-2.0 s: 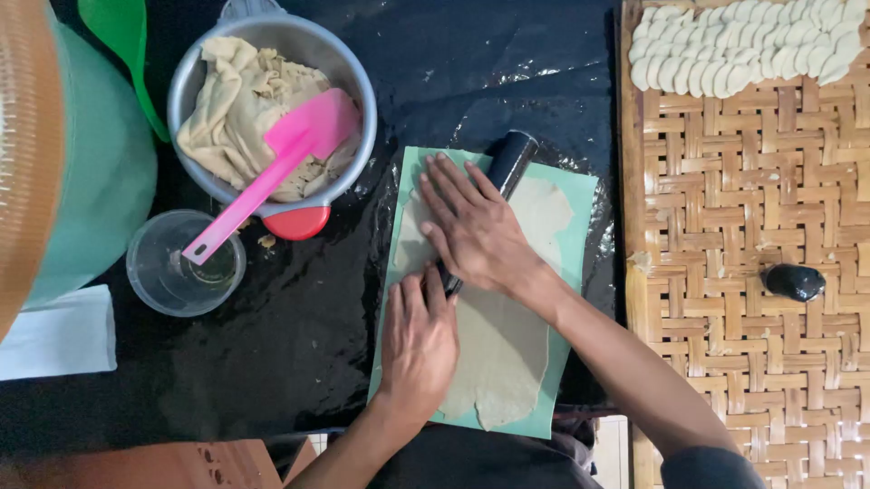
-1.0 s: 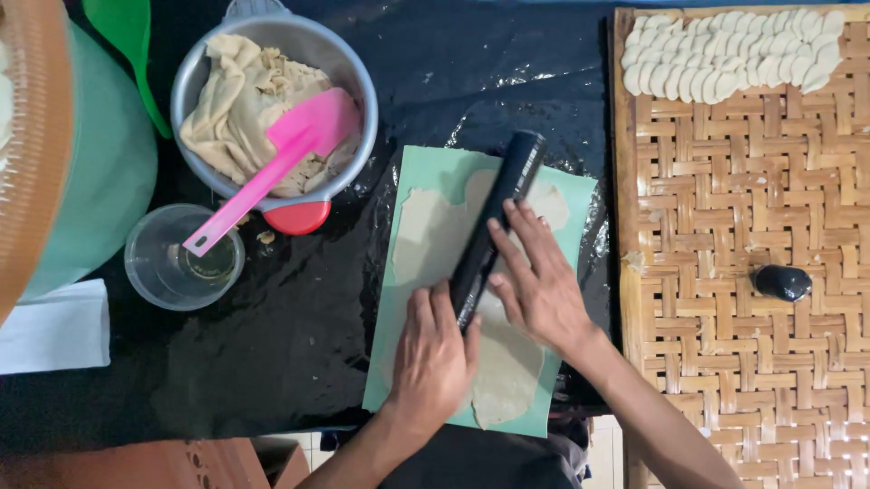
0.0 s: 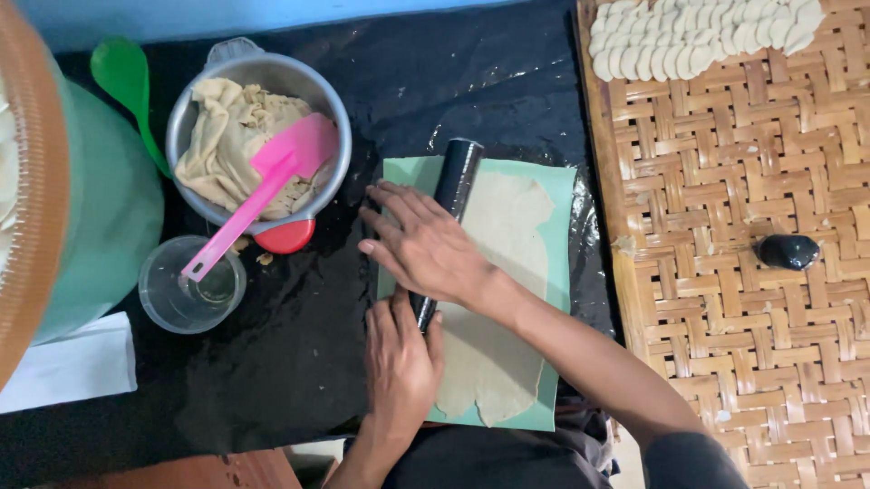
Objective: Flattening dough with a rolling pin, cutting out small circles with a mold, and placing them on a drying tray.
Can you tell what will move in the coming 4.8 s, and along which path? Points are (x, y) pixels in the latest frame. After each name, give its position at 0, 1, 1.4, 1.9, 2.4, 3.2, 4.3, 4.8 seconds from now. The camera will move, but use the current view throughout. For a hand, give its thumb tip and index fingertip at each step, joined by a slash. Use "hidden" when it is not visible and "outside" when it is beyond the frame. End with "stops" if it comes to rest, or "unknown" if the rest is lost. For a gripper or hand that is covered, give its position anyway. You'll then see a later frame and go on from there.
black rolling pin: (440, 242) (475, 258) (458, 188) (448, 212) (447, 194) (461, 266) (456, 254) (456, 254)
green plastic mat: (472, 291) (472, 291) (472, 291) (472, 291) (472, 291) (474, 286) (476, 259) (476, 259)
flattened dough sheet: (474, 293) (474, 293) (474, 293) (474, 293) (474, 293) (472, 289) (472, 263) (472, 263)
pink spatula: (266, 192) (266, 192) (266, 192) (266, 192) (266, 192) (266, 192) (260, 180) (242, 164)
left hand: (438, 320)/(404, 280) (456, 296)/(447, 245) (435, 216)/(448, 169) (446, 259)/(437, 206) (474, 185)/(452, 132) (444, 284)/(435, 247) (232, 201)/(221, 195) (230, 188)/(238, 190)
right hand: (365, 248)/(367, 210) (574, 197)/(558, 162) (539, 154)/(550, 114) (534, 255)/(555, 204) (536, 159)/(557, 114) (575, 177)/(568, 160) (427, 195)/(424, 165) (337, 159)/(352, 108)

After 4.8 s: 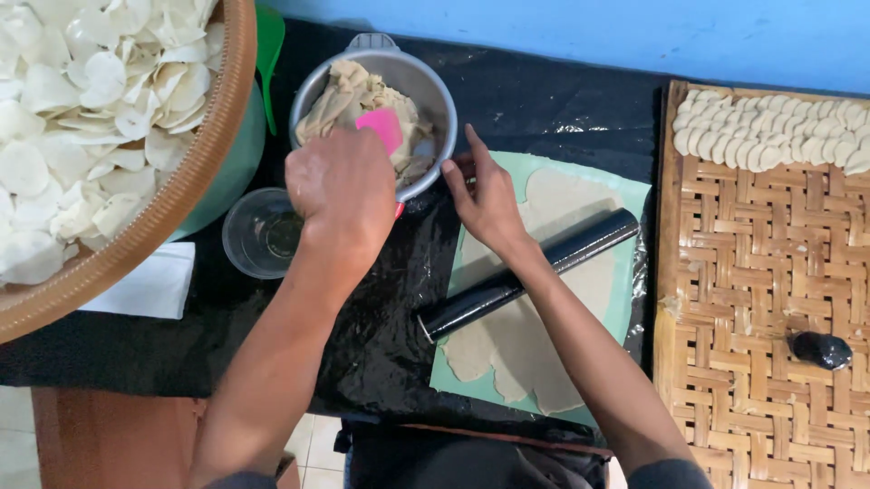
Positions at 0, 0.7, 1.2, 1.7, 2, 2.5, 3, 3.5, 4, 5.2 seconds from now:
black rolling pin: (527, 274) (527, 274) (527, 274) (527, 274) (527, 274) (527, 274) (527, 274) (527, 274) (527, 274) (499, 173)
green plastic mat: (541, 285) (541, 285) (541, 285) (541, 285) (541, 285) (541, 285) (541, 285) (541, 285) (541, 285) (559, 323)
flattened dough sheet: (536, 288) (536, 288) (536, 288) (536, 288) (536, 288) (536, 288) (536, 288) (536, 288) (536, 288) (553, 326)
pink spatula: (362, 147) (377, 149) (375, 155) (428, 187) (459, 212) (460, 230) (475, 195) (458, 210) (358, 163) (358, 163)
small lump of dough: hidden hidden hidden (555, 127) (571, 159) (581, 175) (592, 194) (562, 197) stops
left hand: (359, 162)/(361, 167) (382, 149)/(378, 155) (374, 157)/(370, 161) (416, 217)/(411, 211) (442, 243)/(451, 211) (442, 259)/(465, 213) (477, 214)/(496, 175) (443, 249)/(467, 194) (511, 307)/(501, 264) (468, 231)/(448, 194)
right hand: (446, 165)/(469, 125) (434, 158)/(454, 116) (436, 160)/(451, 119) (560, 185)/(571, 155) (576, 223)/(591, 189) (588, 221)/(594, 193) (586, 222)/(591, 195) (581, 223)/(588, 199) (564, 253)/(586, 212) (608, 210)/(585, 196)

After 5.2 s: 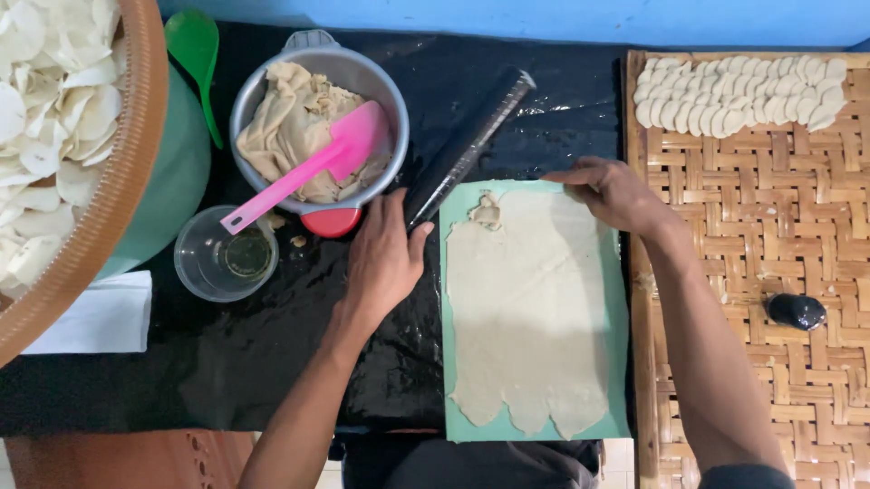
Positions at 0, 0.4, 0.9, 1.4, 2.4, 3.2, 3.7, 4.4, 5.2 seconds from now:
black rolling pin: (455, 163) (505, 200) (497, 215) (496, 252) (478, 257) (452, 248) (511, 189) (508, 201) (501, 214)
left hand: (428, 225)/(404, 190) (455, 211)/(479, 179) (453, 237)/(481, 188) (459, 272)/(461, 235) (471, 341)/(433, 301) (447, 327)/(416, 292) (455, 189)/(468, 162) (442, 219)/(455, 171) (466, 229)/(456, 176)
right hand: (571, 190)/(546, 178) (651, 145)/(643, 131) (539, 202)/(559, 153) (543, 277)/(537, 236) (418, 272)/(401, 215) (374, 263)/(385, 251) (559, 159)/(571, 167) (533, 213)/(558, 167) (529, 224)/(552, 176)

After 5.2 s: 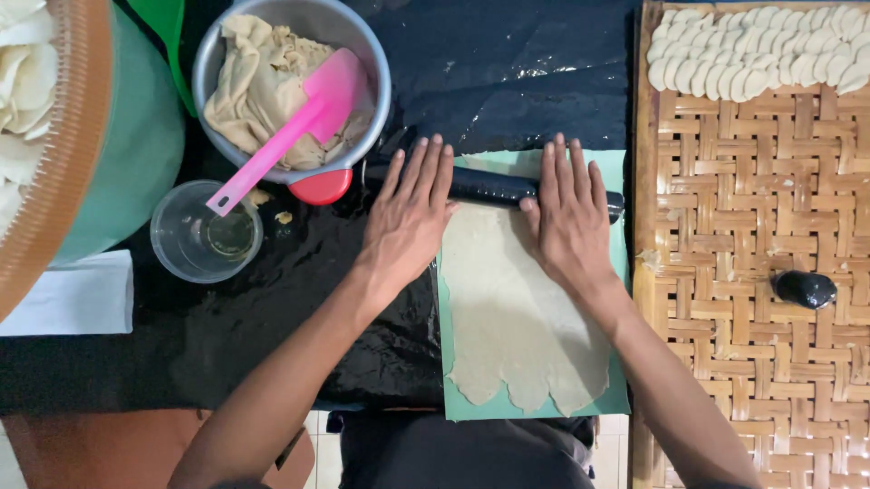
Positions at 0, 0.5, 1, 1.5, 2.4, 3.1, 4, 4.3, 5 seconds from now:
black rolling pin: (496, 189) (485, 220) (482, 194) (477, 219) (497, 168) (489, 205) (492, 225) (491, 256) (492, 198)
green plastic mat: (533, 285) (533, 285) (533, 285) (533, 285) (532, 237) (528, 240) (528, 240) (528, 240) (522, 201)
flattened dough sheet: (526, 288) (526, 288) (526, 288) (526, 288) (526, 241) (522, 241) (522, 241) (522, 241) (516, 204)
left hand: (457, 208)/(445, 149) (437, 234)/(433, 201) (446, 184)/(432, 151) (450, 239)/(429, 181) (451, 199)/(445, 159) (455, 242)/(441, 184) (472, 238)/(451, 177) (457, 298)/(451, 245) (465, 200)/(448, 165)
right hand: (526, 201)/(553, 147) (541, 250)/(529, 206) (543, 120)/(556, 88) (534, 204)/(555, 152) (539, 109)/(534, 102) (532, 211)/(562, 157) (540, 224)/(572, 172) (539, 297)/(567, 248) (522, 348)/(560, 221)

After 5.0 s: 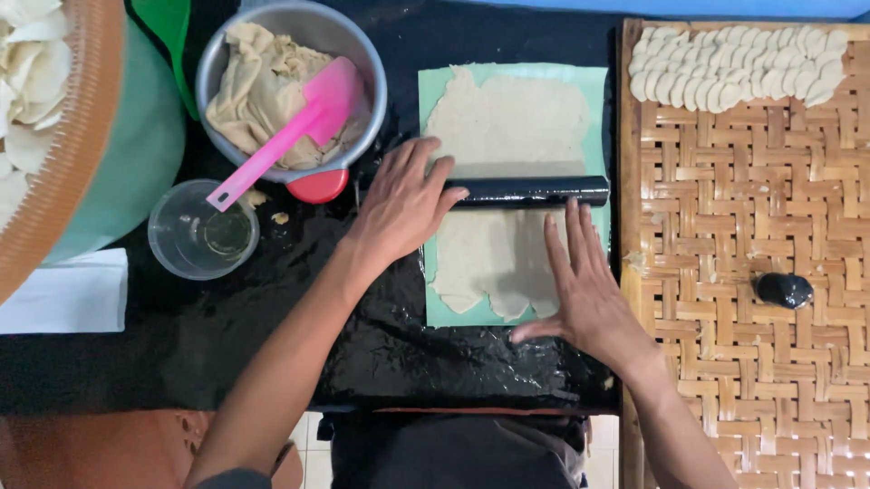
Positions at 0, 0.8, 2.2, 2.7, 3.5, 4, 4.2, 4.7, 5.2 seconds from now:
black rolling pin: (487, 193) (483, 230) (494, 269) (491, 296) (397, 151) (383, 81) stops
green plastic mat: (515, 196) (519, 247) stops
flattened dough sheet: (510, 198) (512, 251) stops
small black round cutter mold: (784, 289) (784, 289) (784, 289) (784, 289) (787, 275) (498, 47) (497, 57) (488, 107) (452, 171)
left hand: (461, 194)/(445, 162) (472, 274)/(460, 214) (475, 247)/(456, 193) (469, 321)/(459, 268) (394, 212)/(366, 183) (403, 177)/(373, 130) (401, 187)/(385, 125) (415, 174)/(419, 118) (412, 166)/(416, 122)
right hand: (515, 337)/(551, 214) (538, 257)/(565, 208) (546, 253)/(568, 210) (545, 325)/(571, 281) (754, 263)/(806, 256) (483, 55)/(510, 23) (484, 64)/(505, 37) (478, 121)/(495, 84) (445, 195)/(460, 149)

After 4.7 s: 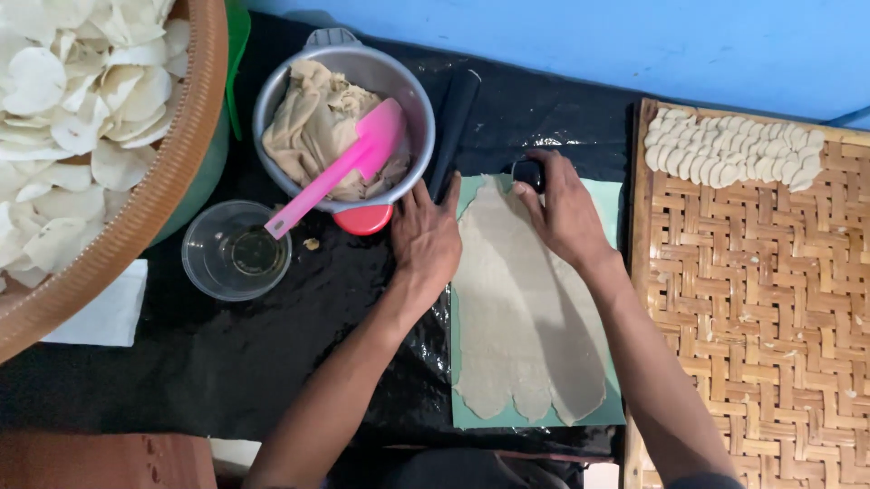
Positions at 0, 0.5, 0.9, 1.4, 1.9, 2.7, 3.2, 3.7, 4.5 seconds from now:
small black round cutter mold: (527, 174) (486, 227) (484, 217) (481, 213) (484, 214) (509, 207) (510, 209) (566, 207) (545, 209)
right hand: (517, 185)/(535, 154) (476, 248)/(495, 207) (474, 235)/(492, 199) (464, 223)/(490, 202) (466, 225)/(495, 203) (496, 218)/(525, 194) (495, 220)/(519, 198) (548, 216)/(576, 192) (526, 217)/(551, 204)

